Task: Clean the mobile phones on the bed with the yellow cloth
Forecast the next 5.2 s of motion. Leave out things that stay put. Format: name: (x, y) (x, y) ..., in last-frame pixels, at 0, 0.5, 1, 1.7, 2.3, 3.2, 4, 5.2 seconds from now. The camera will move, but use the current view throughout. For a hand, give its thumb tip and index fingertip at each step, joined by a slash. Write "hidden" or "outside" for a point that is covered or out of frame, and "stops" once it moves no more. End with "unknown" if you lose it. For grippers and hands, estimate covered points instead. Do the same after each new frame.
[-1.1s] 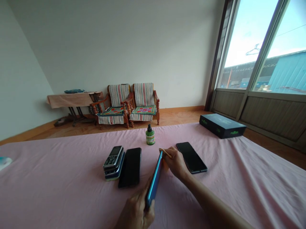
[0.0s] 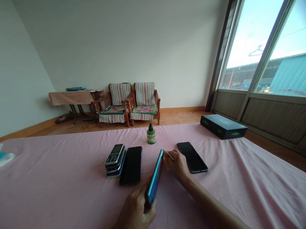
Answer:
blue gradient smartphone: (155, 177) (154, 178) (156, 178) (155, 174) (157, 177) (160, 169) (159, 169) (161, 172)
yellow cloth: (168, 156) (156, 170) (163, 165) (164, 163) (165, 166) (177, 165) (175, 167) (166, 165)
left hand: (152, 199)/(158, 179) (151, 200)/(159, 183) (151, 200)/(160, 186) (147, 190)/(151, 192) (150, 190)/(158, 184) (162, 162)/(164, 166) (156, 164)/(159, 165) (155, 175)/(162, 166)
right hand: (168, 155)/(166, 162) (160, 173)/(149, 171) (165, 168)/(154, 161) (166, 165)/(157, 157) (162, 166)/(158, 172) (178, 161)/(172, 162) (176, 167)/(174, 176) (170, 168)/(162, 164)

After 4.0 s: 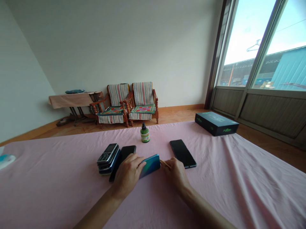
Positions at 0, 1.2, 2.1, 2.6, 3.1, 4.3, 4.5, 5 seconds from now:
blue gradient smartphone: (147, 166) (148, 169) (145, 168) (141, 169) (147, 161) (143, 165) stops
yellow cloth: (165, 164) (155, 163) (162, 157) (157, 158) (130, 171) (156, 156) (147, 163) (151, 160)
left hand: (145, 162)/(149, 162) (142, 172)/(150, 163) (131, 178)/(141, 164) (133, 173)/(137, 162) (131, 172)/(128, 158) (130, 176)/(142, 164) stops
right hand: (165, 164)/(163, 172) (159, 165)/(151, 162) (165, 161)/(159, 154) (160, 162)/(154, 155) (133, 176)/(127, 175) (158, 157)/(151, 153) (150, 164)/(143, 160) (153, 160)/(147, 157)

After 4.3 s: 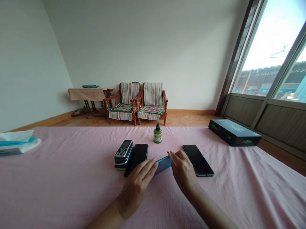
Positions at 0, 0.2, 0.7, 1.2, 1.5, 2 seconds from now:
blue gradient smartphone: (160, 165) (159, 166) (161, 165) (165, 169) (166, 176) (163, 163)
yellow cloth: (171, 158) (162, 163) (167, 161) (180, 154) (179, 157) (188, 158)
left hand: (147, 174)/(159, 164) (147, 174)/(159, 164) (147, 175)/(159, 164) (153, 184)/(165, 177) (158, 189)/(166, 183) (159, 150)/(159, 151)
right hand: (174, 159)/(167, 154) (165, 165)/(159, 160) (169, 162)/(162, 157) (180, 153)/(176, 152) (178, 155)/(175, 159) (191, 155)/(185, 153)

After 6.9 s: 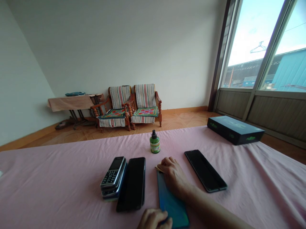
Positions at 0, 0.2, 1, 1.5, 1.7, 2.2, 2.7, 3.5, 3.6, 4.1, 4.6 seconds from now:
yellow cloth: (159, 169) (158, 171) (162, 175) (163, 176) (165, 190) (177, 203) (178, 204) (179, 204) (176, 192) (177, 188) (182, 179)
right hand: (162, 170)/(159, 175) (161, 173)/(158, 177) (165, 177)/(163, 184) (170, 183)/(164, 186) (176, 201)/(163, 200) (190, 196)/(199, 217) (191, 190)/(196, 208) (188, 190)/(197, 208) (189, 190)/(198, 209) (189, 191)/(198, 208) (189, 187)/(193, 204)

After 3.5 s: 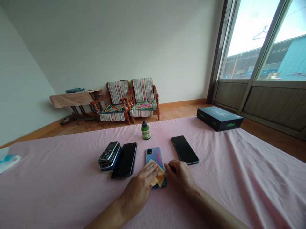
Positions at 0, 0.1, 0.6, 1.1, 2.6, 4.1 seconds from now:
yellow cloth: (158, 174) (157, 166) (158, 163) (163, 157) (156, 170) (153, 157)
left hand: (151, 180)/(162, 167) (151, 175)/(162, 163) (155, 171)/(163, 161) (161, 162)/(168, 155) (154, 179)/(160, 166) (149, 161)/(154, 154)
right hand: (166, 164)/(171, 176) (166, 164)/(172, 177) (166, 164)/(172, 176) (166, 161)/(169, 174) (167, 162)/(172, 174) (163, 181)/(161, 186)

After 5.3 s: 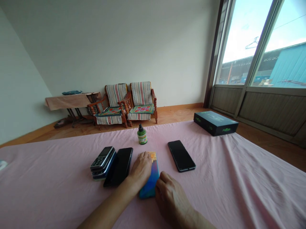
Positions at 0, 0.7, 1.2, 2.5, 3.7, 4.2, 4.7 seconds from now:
blue gradient smartphone: (151, 176) (151, 176) (151, 176) (151, 176) (151, 176) (151, 176) (142, 179)
yellow cloth: (151, 156) (146, 155) (149, 171) (158, 171) (153, 169) (151, 176) (130, 183)
left hand: (146, 160)/(151, 157) (141, 160)/(145, 159) (142, 176)/(147, 167) (156, 180)/(162, 167) (157, 176)/(157, 166) (149, 184)/(157, 176) (124, 180)/(132, 174)
right hand: (161, 186)/(157, 194) (161, 187)/(157, 194) (160, 188)/(155, 193) (161, 183)/(160, 191) (161, 183)/(159, 191) (164, 185)/(158, 182) (147, 193)/(147, 174)

